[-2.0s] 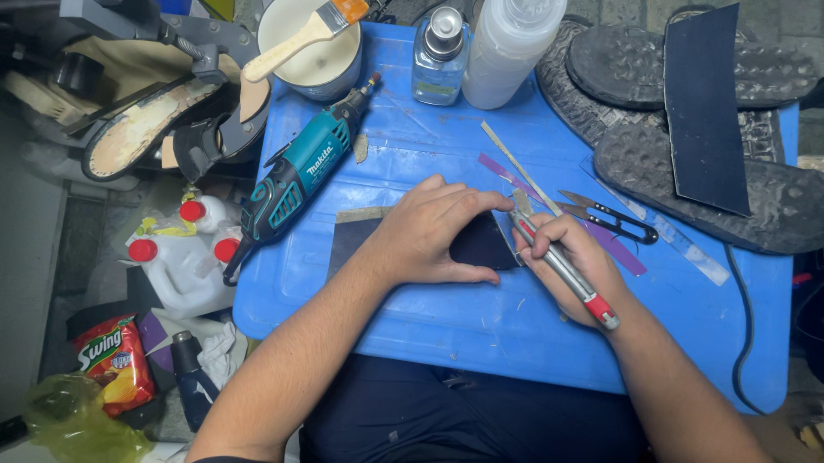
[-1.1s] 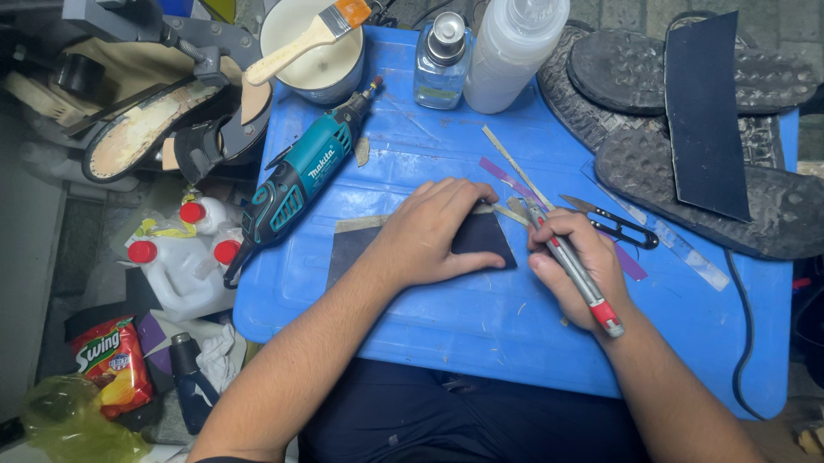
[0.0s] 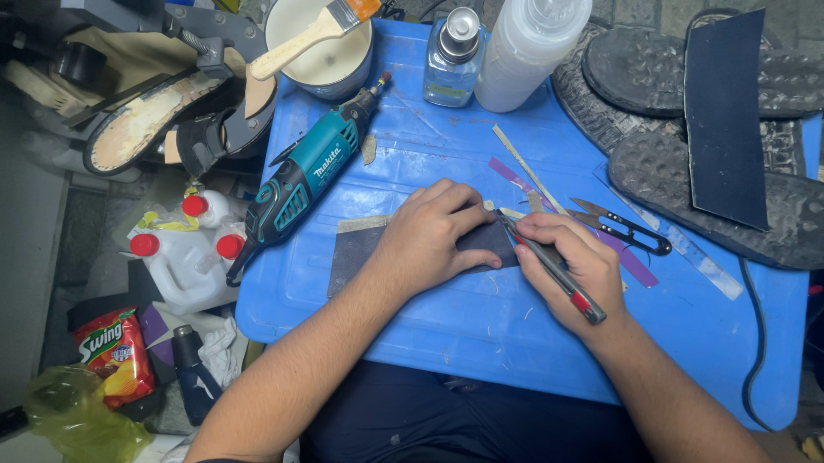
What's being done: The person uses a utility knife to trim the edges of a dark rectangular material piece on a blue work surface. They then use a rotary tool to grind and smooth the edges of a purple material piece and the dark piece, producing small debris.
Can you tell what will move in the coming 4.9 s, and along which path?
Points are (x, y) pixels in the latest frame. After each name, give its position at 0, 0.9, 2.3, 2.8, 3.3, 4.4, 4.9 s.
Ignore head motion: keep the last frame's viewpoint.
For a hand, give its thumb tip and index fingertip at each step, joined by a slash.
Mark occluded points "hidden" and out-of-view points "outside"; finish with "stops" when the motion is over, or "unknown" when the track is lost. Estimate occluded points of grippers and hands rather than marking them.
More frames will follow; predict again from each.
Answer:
silver and red utility knife: (555, 269) (561, 271) (571, 305) (605, 303) (583, 261) (569, 268) (553, 273)
dark material piece with purple backing: (425, 250) (422, 251) (422, 251) (425, 255) (432, 265) (421, 253) (417, 253)
left hand: (498, 267)/(487, 220) (496, 267)/(489, 229) (499, 261)/(489, 233) (504, 268)/(485, 200) (517, 298)/(485, 228) (491, 250)/(479, 224) (489, 251)/(483, 228)
right hand: (518, 250)/(523, 232) (525, 250)/(533, 235) (533, 282)/(536, 269) (567, 269)/(558, 250) (530, 263)/(540, 252) (532, 252)/(531, 234) (519, 254)/(519, 238)

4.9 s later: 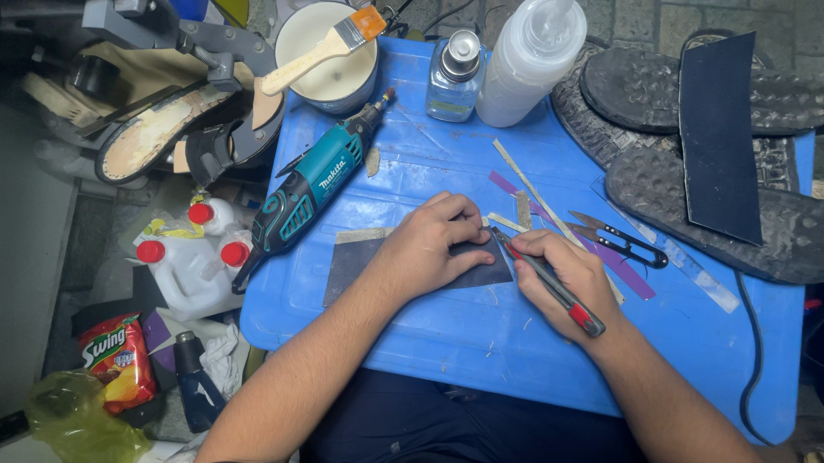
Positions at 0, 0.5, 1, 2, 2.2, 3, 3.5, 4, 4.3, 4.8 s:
silver and red utility knife: (552, 284) (549, 297) (545, 289) (580, 281) (577, 288) (558, 288) (555, 288) (560, 298) (571, 307) (570, 274)
left hand: (490, 262)/(483, 239) (490, 262)/(482, 238) (490, 262)/(482, 239) (493, 282)/(477, 215) (490, 290)/(468, 227) (486, 266)/(472, 226) (486, 265)/(485, 250) (486, 260)/(474, 246) (486, 261)/(478, 242) (502, 290)/(471, 234)
right hand: (518, 265)/(519, 249) (516, 278)/(520, 265) (514, 266)/(516, 247) (544, 257)/(538, 236) (538, 264)/(529, 244) (521, 275)/(524, 253) (522, 274)/(524, 258) (523, 287)/(533, 280) (533, 294)/(546, 288) (527, 270)/(530, 252)

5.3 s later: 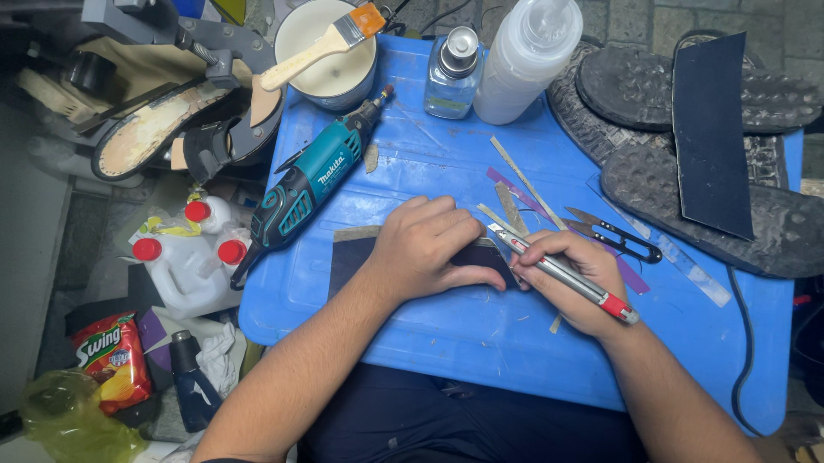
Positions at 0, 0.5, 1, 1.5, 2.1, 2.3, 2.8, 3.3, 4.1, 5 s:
silver and red utility knife: (566, 275) (568, 271) (590, 258) (591, 265) (488, 242) (480, 244) (470, 253) (467, 257) (495, 265) (475, 231)
dark material piece with purple backing: (424, 262) (423, 263) (439, 271) (421, 313) (433, 288) (432, 286) (434, 285) (435, 284) (438, 282) (435, 272)
left hand: (501, 288)/(471, 239) (501, 290)/(478, 231) (463, 270)/(480, 233) (431, 321)/(413, 261) (443, 295)/(420, 215) (441, 294)/(421, 212) (442, 295)/(422, 214) (444, 293)/(422, 215) (446, 290)/(425, 214) (446, 278)/(421, 208)
right hand: (524, 273)/(525, 260) (526, 265)/(536, 249) (554, 239)/(554, 225) (556, 243)/(554, 207) (457, 230)/(457, 207) (452, 234)/(452, 209) (445, 232)/(446, 215) (441, 234)/(442, 220) (468, 237)/(469, 228) (448, 212)/(449, 199)

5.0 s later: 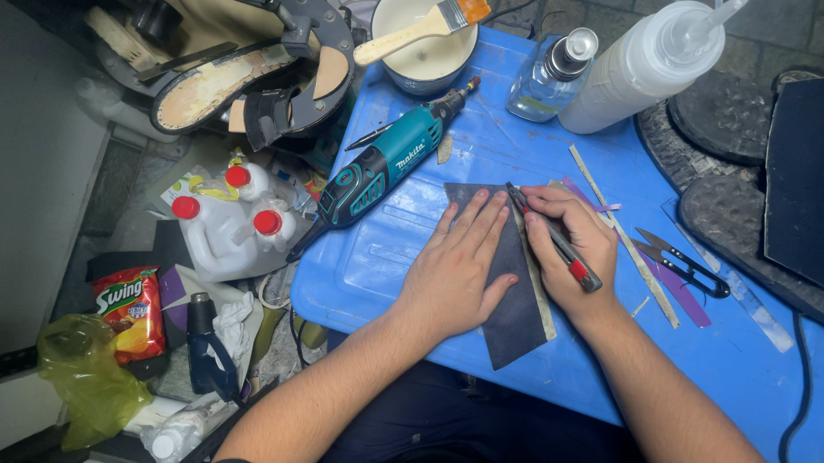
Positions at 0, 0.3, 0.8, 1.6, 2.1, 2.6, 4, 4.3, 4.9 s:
silver and red utility knife: (556, 239) (554, 246) (555, 269) (567, 307) (574, 251) (563, 247) (575, 296) (578, 295) (572, 302)
left hand: (512, 282)/(500, 207) (511, 281)/(500, 206) (512, 281)/(501, 210) (513, 281)/(500, 208) (516, 285)/(501, 212) (516, 284)/(501, 209) (516, 293)/(518, 240) stops
right hand: (531, 215)/(533, 202) (529, 221)/(531, 210) (530, 244)/(534, 235) (538, 279)/(541, 273) (546, 231)/(548, 219) (535, 223)/(536, 216) (546, 270)/(548, 258) (548, 269)/(549, 257) (544, 275)/(547, 266)

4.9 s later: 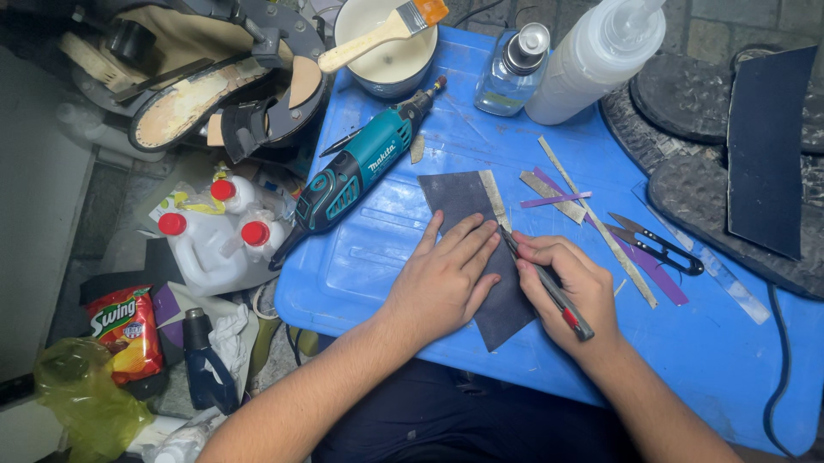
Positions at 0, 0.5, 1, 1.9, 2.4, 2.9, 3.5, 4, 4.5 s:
silver and red utility knife: (550, 287) (567, 322) (561, 295) (572, 331) (571, 340) (583, 367) (619, 373) (577, 303) (631, 278)
dark material piece with purple backing: (479, 256) (480, 257) (472, 233) (474, 227) (471, 225) (468, 223) (471, 227) (457, 231) (522, 286)
left hand: (495, 281)/(495, 236) (496, 281)/(495, 237) (502, 284)/(501, 235) (493, 285)/(505, 257) (509, 302)/(510, 265) (511, 304)/(512, 267) (504, 324)/(505, 272) (420, 297)/(420, 272) (459, 309)/(462, 282)
right hand: (521, 263)/(523, 253) (535, 295)/(538, 288) (532, 273)/(534, 264) (541, 301)/(543, 294) (538, 310)/(545, 303) (546, 335)/(553, 329) (594, 333)/(591, 319) (550, 256)/(557, 233) (589, 243)/(607, 226)

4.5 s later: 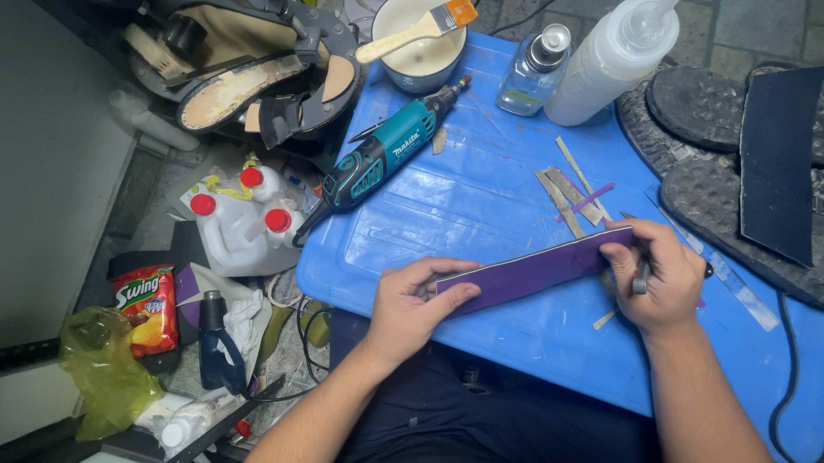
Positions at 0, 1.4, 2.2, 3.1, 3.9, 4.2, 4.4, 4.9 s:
silver and red utility knife: (640, 273) (596, 251) (627, 253) stops
dark material piece with purple backing: (534, 270) (472, 254) (472, 254) (475, 252) (485, 250) stops
teal Makita rotary tool: (380, 153) (394, 157) (582, 267) (625, 269) (638, 310) (618, 312) stops
left hand: (472, 290)/(476, 265) (400, 198)/(363, 150) (558, 347)/(545, 264) (548, 287)/(530, 216) (526, 256)/(538, 260) stops
right hand: (600, 237)/(618, 221) (581, 244)/(600, 221) (618, 229)/(589, 216) (668, 231)/(653, 199) (604, 341)/(605, 265) (589, 343)/(592, 272) stops

